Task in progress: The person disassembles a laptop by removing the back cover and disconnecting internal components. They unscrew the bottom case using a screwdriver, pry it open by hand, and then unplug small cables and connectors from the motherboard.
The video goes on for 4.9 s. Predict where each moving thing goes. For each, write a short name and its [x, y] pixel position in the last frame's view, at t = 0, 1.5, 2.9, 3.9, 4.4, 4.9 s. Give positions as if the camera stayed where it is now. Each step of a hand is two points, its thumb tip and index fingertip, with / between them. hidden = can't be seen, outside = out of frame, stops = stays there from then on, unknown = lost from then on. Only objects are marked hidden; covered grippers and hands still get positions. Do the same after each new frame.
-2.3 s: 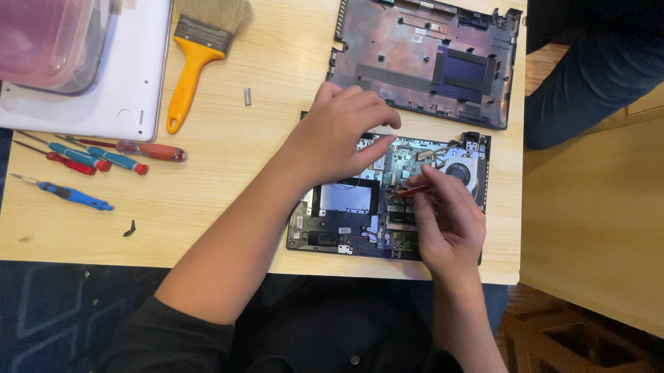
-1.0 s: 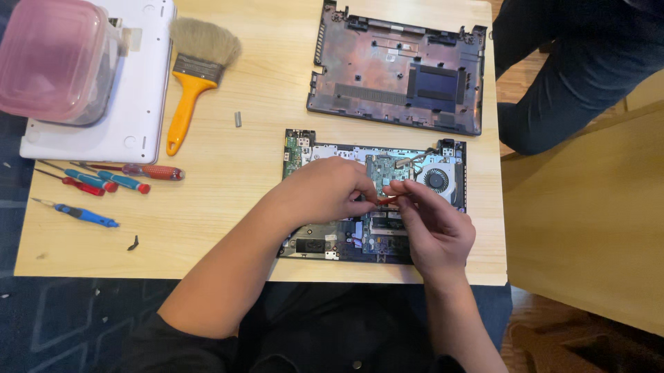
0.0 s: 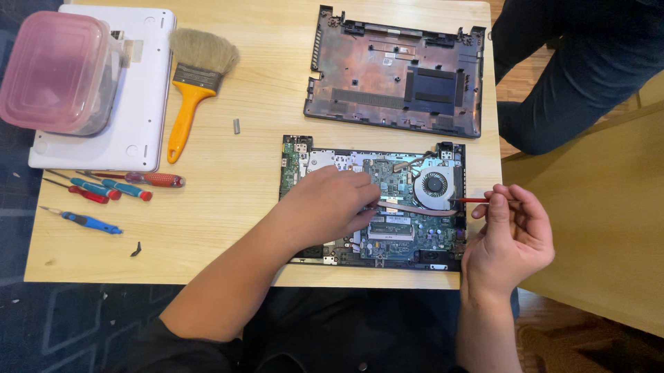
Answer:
small red precision screwdriver: [477, 200] [471, 201] [473, 199] [422, 239] [378, 251] [375, 249]
left hand: [372, 211]/[363, 209] [368, 212]/[364, 205] [277, 108]/[278, 97] [334, 117]/[337, 103] [338, 121]/[341, 110] [339, 123]/[343, 111]
right hand: [499, 195]/[514, 190] [496, 193]/[511, 187] [495, 196]/[518, 187] [421, 246]/[428, 242] [393, 252]/[389, 254] [392, 253]/[388, 255]

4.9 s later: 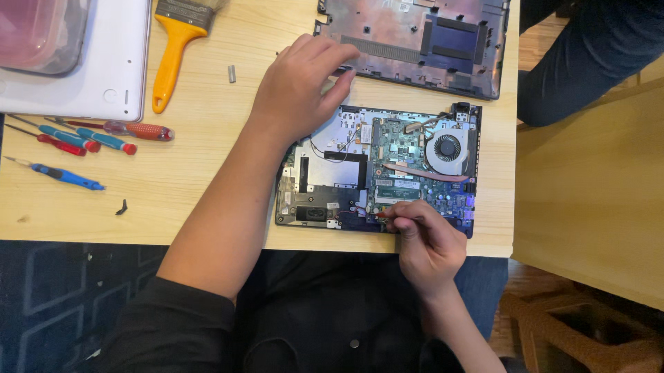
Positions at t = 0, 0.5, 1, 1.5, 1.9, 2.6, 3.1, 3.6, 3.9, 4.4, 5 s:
small red precision screwdriver: [384, 214] [382, 218] [375, 216] [372, 216] [375, 220] [377, 219] [376, 221] [384, 215] [382, 218] [422, 199] [421, 203]
left hand: [349, 74]/[354, 60] [351, 76]/[355, 61] [353, 79]/[358, 64] [354, 83]/[360, 60] [355, 82]/[363, 55] [354, 82]/[361, 46] [257, 21]/[261, 17] [256, 10]/outside [268, 14]/[264, 2] [368, 213]/[376, 208] [372, 218]/[371, 211]
right hand: [402, 218]/[397, 220] [400, 223]/[396, 226] [380, 222]/[378, 221] [397, 222]/[374, 211] [377, 222]/[381, 215] [384, 225]/[379, 211] [386, 221]/[385, 215] [397, 218]/[400, 203] [390, 222]/[399, 208] [441, 196]/[465, 183] [440, 198]/[465, 182]

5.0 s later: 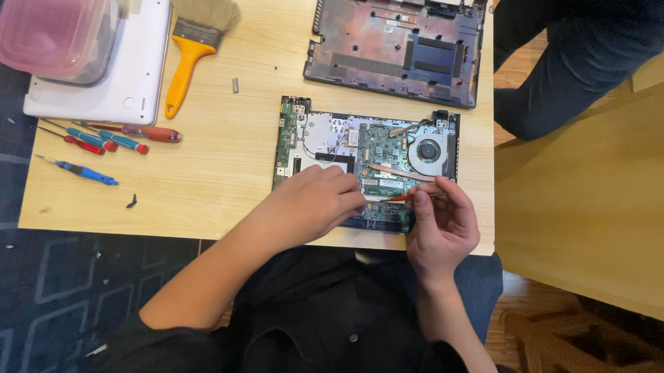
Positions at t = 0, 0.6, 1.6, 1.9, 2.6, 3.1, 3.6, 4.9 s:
right hand: [418, 193]/[440, 179] [416, 196]/[435, 180] [413, 197]/[430, 181] stops

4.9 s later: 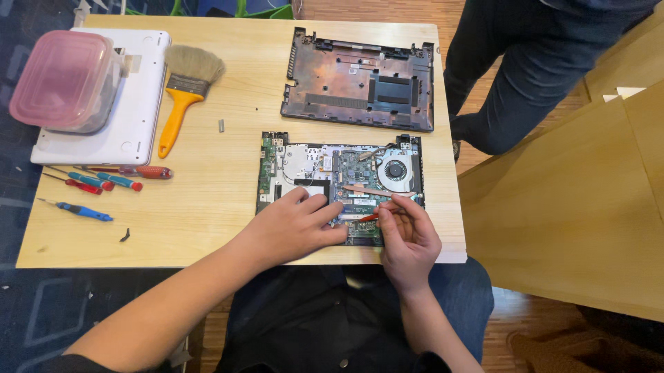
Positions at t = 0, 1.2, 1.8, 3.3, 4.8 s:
small red precision screwdriver: [369, 218] [372, 217] [372, 218] [360, 229] [354, 226]
left hand: [337, 223]/[336, 228] [334, 224]/[334, 220] [337, 225]/[334, 224] [250, 113]/[249, 106] [257, 114]/[255, 101]
right hand: [380, 213]/[395, 197] [384, 213]/[397, 197] [384, 213]/[398, 198] [367, 221]/[370, 218] [364, 229]/[363, 212]

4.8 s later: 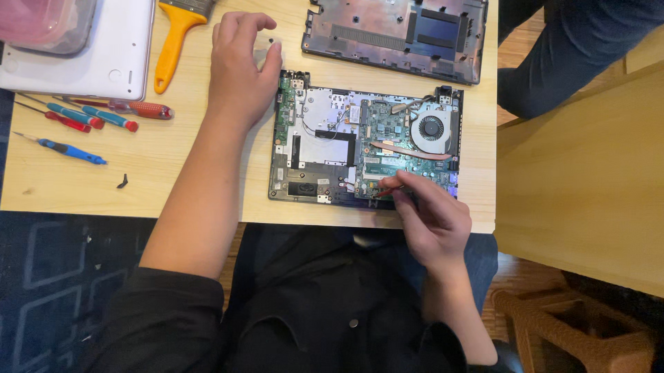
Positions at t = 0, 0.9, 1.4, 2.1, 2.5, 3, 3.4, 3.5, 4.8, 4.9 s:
small red precision screwdriver: [387, 192] [387, 188] [423, 186] [455, 169] [423, 196] [421, 196] [410, 193] [415, 196] [425, 198] [427, 197]
left hand: [275, 46]/[273, 29] [369, 213]/[377, 194] [377, 198]/[378, 195] [281, 59]/[273, 64] [270, 44]/[267, 41] [282, 52]/[276, 47] [278, 54]/[277, 48] [276, 55]/[276, 47] [403, 209]/[409, 191] [404, 209]/[409, 192]
right hand: [396, 195]/[400, 177] [390, 196]/[394, 182] [434, 187]/[460, 170] [480, 165]/[509, 148] [443, 194]/[454, 189] [437, 197]/[444, 190] [416, 204]/[416, 196] [415, 199]/[421, 193] [430, 201]/[447, 191] [433, 199]/[446, 189]

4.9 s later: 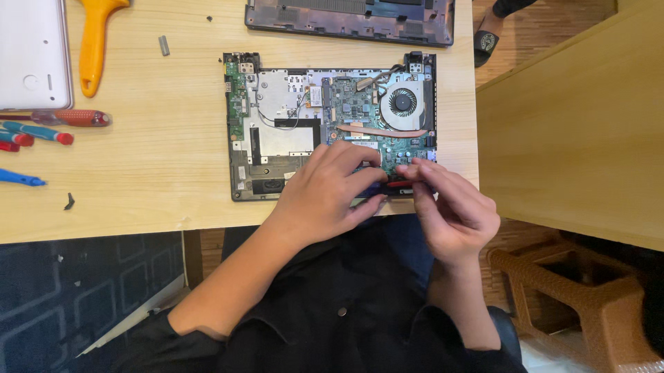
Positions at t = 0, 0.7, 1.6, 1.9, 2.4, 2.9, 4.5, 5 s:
small red precision screwdriver: [400, 183] [456, 174] [455, 183] [455, 180] [451, 178] [445, 180] hidden [380, 237]
left hand: [379, 197]/[382, 178] [379, 187]/[376, 183] [263, 94]/[254, 93] [198, 37]/[193, 26] [199, 44]/[188, 25] [203, 45]/[188, 23] unknown
right hand: [407, 185]/[419, 174] [470, 168]/[490, 157] [473, 172]/[487, 166] [472, 172]/[484, 166] [469, 169]/[476, 165] [452, 180]/[453, 164] [339, 300]/[333, 289] [354, 280]/[344, 262]

